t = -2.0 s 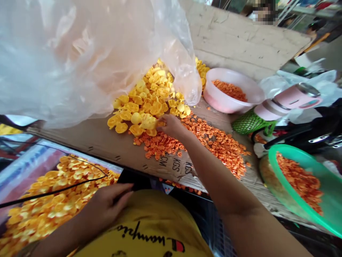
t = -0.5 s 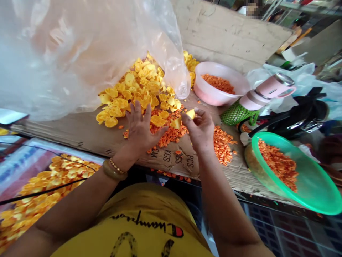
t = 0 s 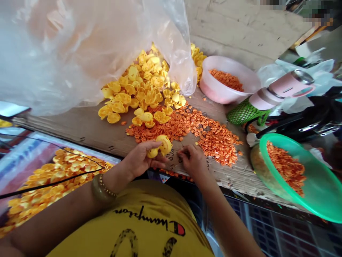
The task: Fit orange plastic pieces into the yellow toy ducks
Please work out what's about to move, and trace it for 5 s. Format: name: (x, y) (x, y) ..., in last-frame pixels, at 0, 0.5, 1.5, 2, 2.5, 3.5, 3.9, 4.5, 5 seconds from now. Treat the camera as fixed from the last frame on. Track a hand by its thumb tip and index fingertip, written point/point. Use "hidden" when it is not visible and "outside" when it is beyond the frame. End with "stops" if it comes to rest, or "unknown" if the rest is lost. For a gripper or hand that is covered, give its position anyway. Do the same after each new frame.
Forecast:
yellow toy duck: (160, 146) (165, 150) (159, 157) (157, 159) (158, 159) (165, 161) (162, 161) (166, 166) (166, 167)
orange plastic duck beak: hidden hidden (172, 161) (167, 166) hidden hidden (171, 172) (173, 180) (172, 181)
left hand: (162, 144)/(164, 146) (174, 153)/(166, 148) (161, 141)/(165, 144) (160, 144)/(164, 148) (169, 142)/(165, 145) (175, 148)/(171, 149) (167, 146)/(171, 146) (172, 153)/(176, 153) (171, 154)/(179, 159)
right hand: (181, 151)/(182, 152) (181, 137)/(182, 143) (177, 161)/(173, 160) (171, 169)/(163, 165) (166, 168)/(169, 181) (164, 175)/(169, 186) (242, 160)/(237, 165) (212, 162)/(210, 162) (185, 169)/(185, 167)

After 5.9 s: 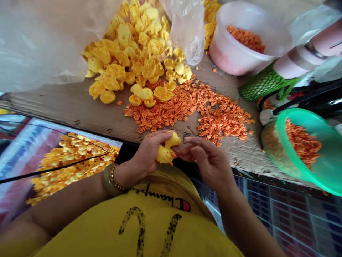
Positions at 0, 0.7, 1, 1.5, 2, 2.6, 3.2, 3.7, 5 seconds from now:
yellow toy duck: (167, 149) (167, 141) (165, 135) (154, 130) (151, 135) (155, 139) (153, 136) (154, 134) (164, 157)
orange plastic duck beak: (172, 164) hidden hidden hidden hidden hidden hidden hidden (165, 170)
left hand: (175, 134)/(175, 134) (176, 130)/(175, 133) (172, 123)/(171, 137) (158, 120)/(160, 131) (155, 119)/(159, 124) (161, 127)/(160, 132) (157, 128)/(156, 138) (155, 131)/(160, 134) (176, 144)/(170, 141)
right hand: (188, 148)/(180, 147) (167, 151)/(168, 158) (164, 147)/(166, 157) (155, 142)/(159, 150) (155, 133)/(159, 152) (155, 137)/(164, 151) (152, 140)/(158, 155) (147, 142)/(156, 154) unknown

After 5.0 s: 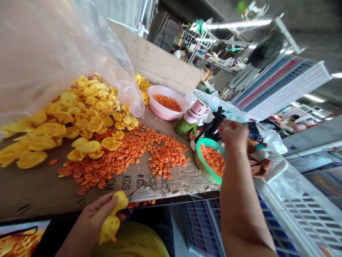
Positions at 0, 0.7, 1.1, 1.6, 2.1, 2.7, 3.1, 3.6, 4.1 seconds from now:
yellow toy duck: (113, 218) (102, 214) (103, 206) (109, 207) (106, 210) (102, 218) (103, 215) (105, 214) (96, 213)
orange plastic duck beak: (114, 239) (104, 237) (106, 225) (115, 227) (112, 232) (109, 235) (106, 236) hidden hidden
small orange plastic piece: hidden hidden hidden (142, 180) (111, 215) (107, 222) (107, 222) (103, 219) (100, 216)
left hand: (125, 196)/(121, 194) (112, 193)/(114, 196) (113, 189)/(112, 189) (111, 186)/(121, 188) (108, 190)/(109, 194) (106, 198)/(106, 210) (106, 195)/(109, 198) (106, 203)/(114, 192) (100, 195)/(108, 194)

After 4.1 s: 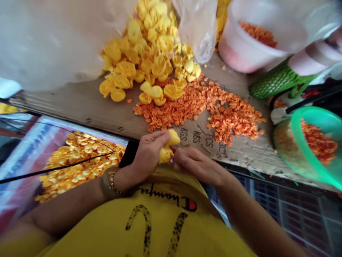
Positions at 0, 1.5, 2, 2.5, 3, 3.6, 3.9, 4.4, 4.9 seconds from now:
yellow toy duck: (175, 89) (166, 151) (175, 156) (170, 154) (170, 144) (167, 145) (168, 145) (164, 147) (164, 148)
orange plastic duck beak: hidden hidden hidden hidden hidden (188, 148) (187, 151) (182, 155) (181, 157)
left hand: (173, 134)/(176, 136) (179, 146)/(168, 136) (193, 150)/(179, 140) (194, 146)/(181, 139) (184, 133)/(182, 131) (170, 132)/(175, 135) (169, 133)/(171, 137) (166, 135)/(169, 138) (168, 136)/(170, 140)

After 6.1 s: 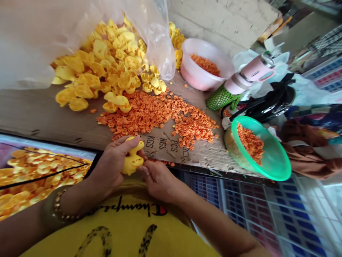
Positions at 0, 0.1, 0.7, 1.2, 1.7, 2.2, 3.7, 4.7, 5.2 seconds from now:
yellow toy duck: (133, 156) (135, 155) (136, 157) (137, 161) (135, 165) (133, 165) hidden hidden hidden
yellow toy duck: (116, 102) (116, 102) (116, 102) (116, 102) (116, 102) (116, 102) (127, 95) (132, 156) (139, 145)
orange plastic duck beak: (142, 167) (142, 168) (145, 170) (143, 176) (140, 181) (138, 182) hidden hidden hidden
small orange plastic piece: hidden hidden hidden (148, 159) (138, 168) (139, 171) hidden hidden hidden
left hand: (142, 140)/(140, 143) (145, 139)/(144, 140) (138, 140)/(145, 143) (140, 144)/(144, 150) (138, 148)/(139, 154) (134, 148)/(141, 153) (128, 114)/(123, 102) (130, 126)/(143, 136) (139, 134)/(138, 134)
right hand: (139, 170)/(146, 180) (142, 169)/(148, 180) (181, 146)/(178, 146) (153, 157)/(153, 156) (145, 168)/(137, 172) (157, 164)/(154, 170) (137, 103)/(146, 107) (152, 126)/(155, 127) (154, 137)/(156, 140)

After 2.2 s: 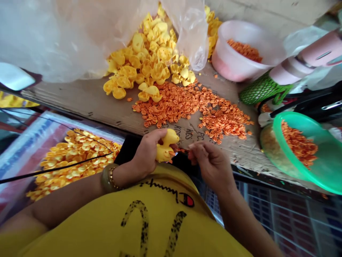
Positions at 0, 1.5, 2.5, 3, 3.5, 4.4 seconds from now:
yellow toy duck: (149, 92) (165, 82) (167, 138) (173, 129) (166, 138) (165, 142)
left hand: (169, 132)/(174, 137) (166, 100)/(160, 90) (166, 111)/(176, 122) (175, 119)/(172, 120) (166, 123)/(174, 125) (168, 126)/(169, 127)
right hand: (190, 148)/(185, 154) (173, 90)/(179, 95) (189, 112)/(190, 114) (188, 124)/(187, 128) (183, 142)/(181, 143) (179, 149)/(172, 147)

